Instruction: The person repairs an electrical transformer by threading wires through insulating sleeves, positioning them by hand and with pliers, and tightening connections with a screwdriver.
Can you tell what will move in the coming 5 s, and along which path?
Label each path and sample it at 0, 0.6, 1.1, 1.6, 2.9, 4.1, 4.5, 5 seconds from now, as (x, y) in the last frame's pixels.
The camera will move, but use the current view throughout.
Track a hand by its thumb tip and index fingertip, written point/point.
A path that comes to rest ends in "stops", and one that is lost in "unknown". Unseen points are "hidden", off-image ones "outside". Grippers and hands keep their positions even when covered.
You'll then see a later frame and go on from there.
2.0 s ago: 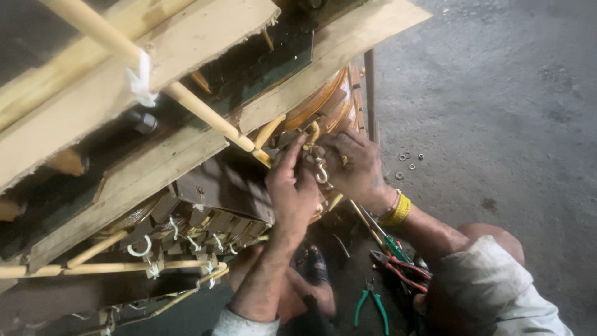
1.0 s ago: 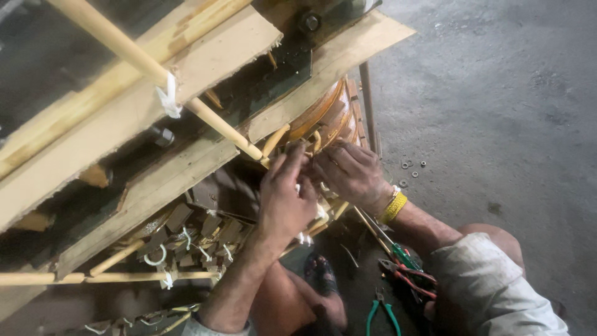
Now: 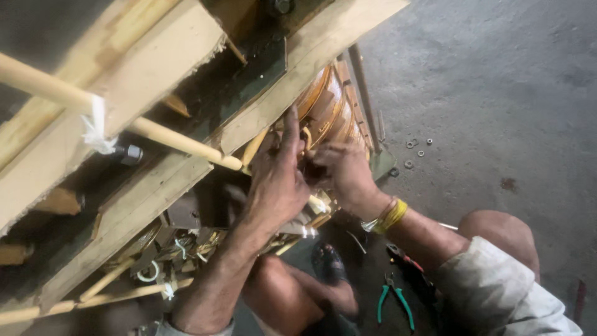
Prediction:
left hand: (302, 168)/(290, 104) (292, 182)/(290, 112) (302, 188)/(292, 116) (299, 187)/(297, 115) (304, 191)/(304, 112) (304, 193)/(305, 116) stops
right hand: (318, 153)/(312, 154) (317, 167)/(320, 151) (307, 160)/(306, 159) (319, 175)/(320, 158) (319, 159)/(313, 162) (321, 166)/(318, 162) (329, 169)/(327, 157) (314, 172)/(306, 171)

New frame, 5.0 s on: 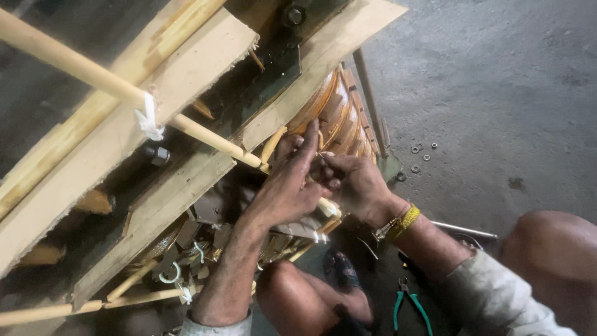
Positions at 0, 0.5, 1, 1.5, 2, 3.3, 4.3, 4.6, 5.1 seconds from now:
red-handled pliers: (420, 262) (420, 262) (420, 262) (420, 262) (420, 262) (360, 203) (360, 186) (374, 188) (354, 180)
left hand: (311, 191)/(311, 116) (306, 190)/(308, 116) (306, 188)/(311, 108) (317, 180)/(310, 113) (309, 146)/(312, 102) (299, 152)/(308, 151) (302, 153)/(312, 152) (300, 151)/(309, 143) (299, 151)/(313, 144)
right hand: (322, 169)/(313, 169) (329, 165)/(332, 162) (330, 151)/(319, 158) (343, 177)/(345, 165) (419, 216)/(429, 205) (377, 232)/(360, 210) (387, 186)/(355, 194) (391, 223)/(374, 198) (385, 224)/(358, 197)

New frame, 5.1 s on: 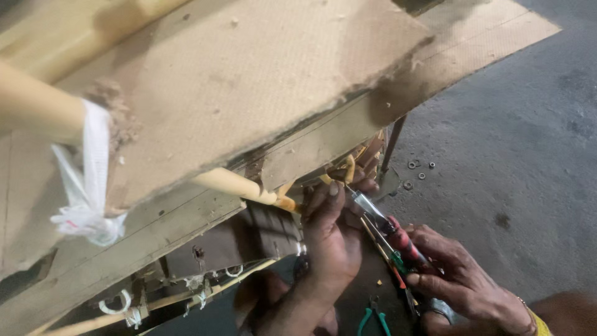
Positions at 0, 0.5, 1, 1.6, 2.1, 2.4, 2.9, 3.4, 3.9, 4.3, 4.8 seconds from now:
red-handled pliers: (392, 231) (394, 233) (398, 240) (400, 249) (432, 243) (445, 225) (450, 208) (456, 194) (433, 170) (429, 163) (421, 170)
left hand: (334, 189)/(349, 177) (331, 188)/(345, 177) (332, 185)/(345, 171) (332, 186)/(345, 176) (354, 192)/(348, 183) (362, 187)/(360, 182) (362, 189)/(361, 182) (371, 193)/(375, 186) (374, 194)/(383, 195) (374, 193)/(385, 195) (373, 190)/(385, 190)
right hand: (426, 300)/(411, 273) (399, 283)/(397, 269) (427, 281)/(394, 259) (441, 268)/(399, 236) (458, 295)/(435, 256) (468, 274)/(463, 254) (478, 256)/(471, 229) (504, 239)/(466, 196) (504, 199)/(451, 178) (490, 178)/(448, 170) (442, 182)/(427, 178)

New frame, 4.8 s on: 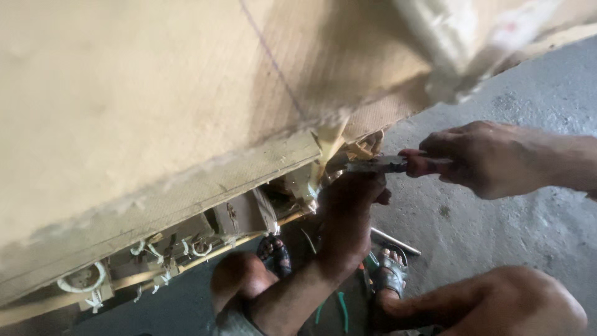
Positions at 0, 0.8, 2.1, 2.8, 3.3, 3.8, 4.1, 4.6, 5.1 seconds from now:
red-handled pliers: (413, 164) (384, 254) (409, 230) (385, 236) (392, 235) (407, 215) (395, 227) (396, 229) (391, 234)
left hand: (374, 178)/(383, 179) (395, 202)/(380, 175) (360, 189)/(336, 157) (351, 187)/(344, 164) (351, 187)/(345, 169) (350, 186)/(336, 168) (351, 184)/(341, 164) (351, 189)/(353, 169) (352, 185)/(354, 169)
right hand: (431, 177)/(415, 173) (382, 284)/(374, 266) (429, 280)/(399, 248) (417, 273)/(375, 252) (429, 272)/(383, 234) (436, 237)/(427, 206) (417, 268)/(397, 232) (414, 240)/(381, 240) (425, 290)/(397, 272)

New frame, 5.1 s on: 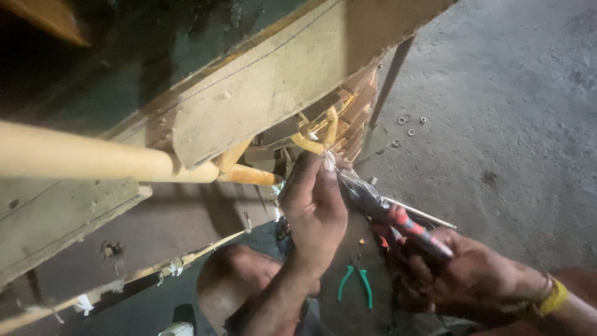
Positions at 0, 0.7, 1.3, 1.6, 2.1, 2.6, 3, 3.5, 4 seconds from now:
red-handled pliers: (392, 218) (392, 221) (394, 213) (401, 200) (395, 218) (391, 218) (414, 195) (395, 218) (393, 223)
left hand: (329, 164)/(329, 143) (326, 164)/(325, 143) (329, 166)/(329, 148) (329, 164)/(332, 149) (331, 166)/(330, 142) (324, 169)/(327, 148) (331, 169)/(311, 142) (331, 169)/(332, 146) (329, 171)/(329, 141)
right hand: (428, 290)/(397, 264) (429, 266)/(389, 229) (441, 271)/(392, 237) (443, 247)/(412, 206) (423, 284)/(381, 218) (422, 275)/(391, 232) (450, 231)/(440, 194) (427, 259)/(386, 228) (421, 285)/(386, 242)

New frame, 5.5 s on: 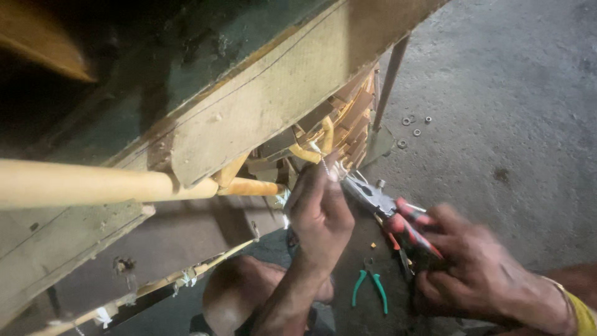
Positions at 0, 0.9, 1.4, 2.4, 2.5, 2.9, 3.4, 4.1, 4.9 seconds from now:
red-handled pliers: (396, 215) (401, 227) (402, 229) (406, 203) (395, 222) (394, 229) (401, 211) (397, 208) (383, 221)
left hand: (329, 176)/(333, 152) (331, 177)/(326, 155) (331, 178)/(334, 163) (334, 176)/(315, 144) (333, 178)/(316, 145) (327, 180)/(322, 156) (332, 178)/(331, 149) (328, 178)/(327, 152) (324, 196)/(324, 165)
right hand: (426, 280)/(396, 251) (418, 226)/(392, 224) (422, 228)/(387, 243) (439, 269)/(405, 215) (433, 276)/(393, 234) (445, 291)/(393, 255) (442, 239)/(415, 199) (442, 273)/(425, 225) (407, 292)/(424, 287)

